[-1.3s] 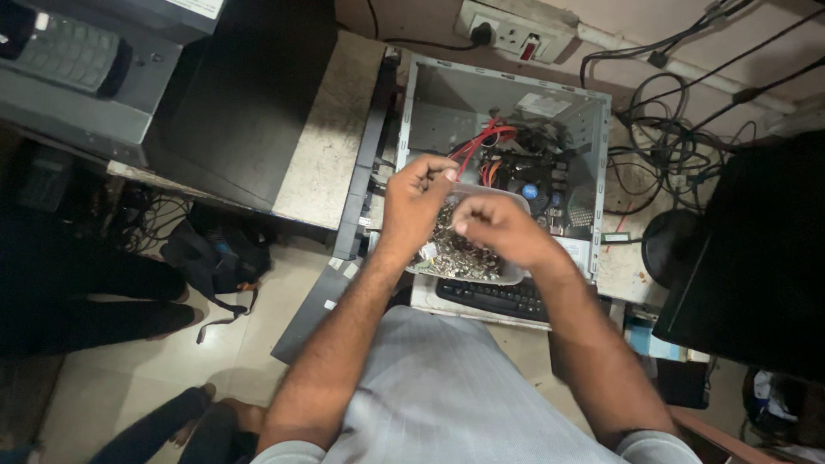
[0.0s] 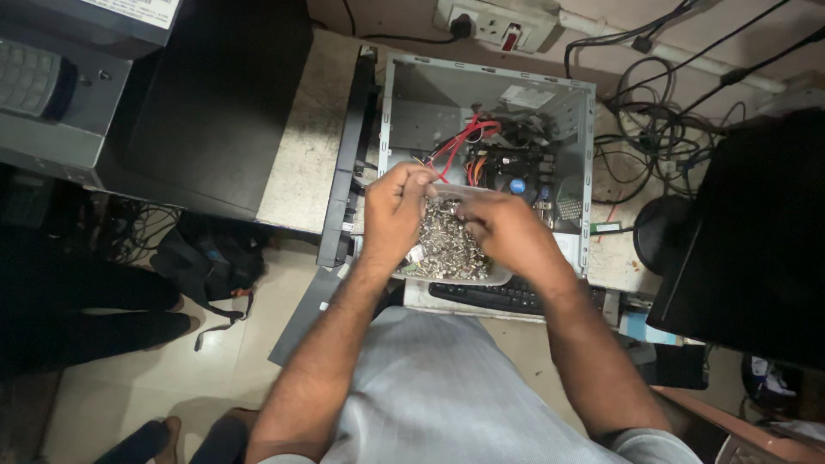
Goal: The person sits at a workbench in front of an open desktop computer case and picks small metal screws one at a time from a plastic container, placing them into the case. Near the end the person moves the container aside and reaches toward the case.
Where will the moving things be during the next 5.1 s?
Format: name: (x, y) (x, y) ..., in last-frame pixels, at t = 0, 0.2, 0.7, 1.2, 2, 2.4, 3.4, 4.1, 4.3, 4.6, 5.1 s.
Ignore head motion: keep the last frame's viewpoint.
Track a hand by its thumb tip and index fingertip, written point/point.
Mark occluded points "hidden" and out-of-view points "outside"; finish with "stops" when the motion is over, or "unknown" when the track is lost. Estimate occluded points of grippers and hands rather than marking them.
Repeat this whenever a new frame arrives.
left hand: (424, 176)/(435, 178) (433, 174)/(438, 180) (436, 172)/(438, 178) (436, 178)/(440, 184) (432, 179)/(431, 176) (422, 174)/(433, 182) (340, 185)/(377, 167) (358, 187)/(392, 181) (360, 186)/(394, 184) (362, 184)/(395, 181) (374, 176)/(398, 172)
right hand: (468, 228)/(458, 213) (480, 241)/(458, 229) (463, 232)/(450, 222) (441, 273)/(419, 247) (471, 263)/(443, 258) (498, 248)/(473, 246) (445, 271)/(426, 269) (450, 267)/(429, 264) (432, 281)/(413, 277) stops

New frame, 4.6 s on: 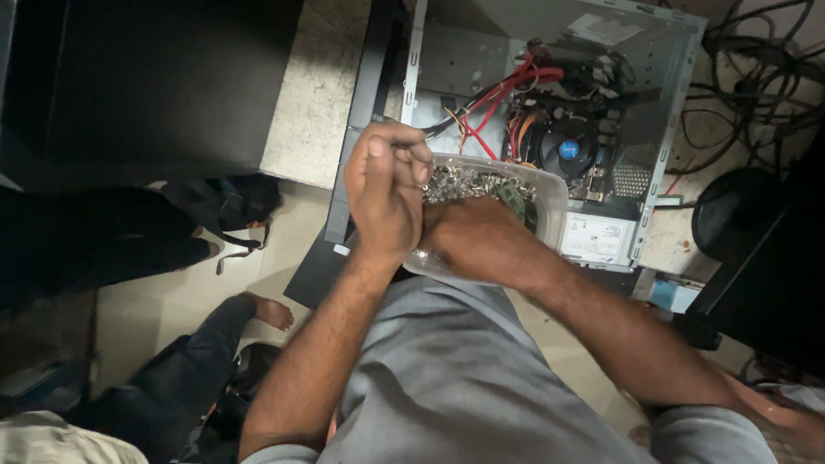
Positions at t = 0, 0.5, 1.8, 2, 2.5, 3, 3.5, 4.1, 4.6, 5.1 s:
clear plastic container of screws: (485, 220) (485, 220) (485, 220) (490, 225) (490, 230) (458, 215) (423, 191) (280, 130) (277, 103) (299, 111)
small dark screwdriver: hidden hidden hidden hidden hidden hidden (655, 206) (636, 179) (628, 196) (626, 212)
left hand: (372, 140)/(414, 136) (389, 129)/(418, 124) (431, 124)/(446, 121) (482, 186)/(487, 171) (470, 188)/(475, 175) (408, 155)/(406, 147) (367, 182)/(348, 185) (254, 210)/(254, 183) (270, 147)/(270, 129) (309, 146)/(313, 145)
right hand: (445, 253)/(432, 249) (445, 247)/(427, 244) (478, 228)/(480, 223) (534, 237)/(534, 220) (642, 260)/(644, 254) (609, 214)/(623, 206) (635, 197)/(637, 191) (612, 172)/(607, 161) (604, 191)/(602, 181) (603, 206)/(602, 198)

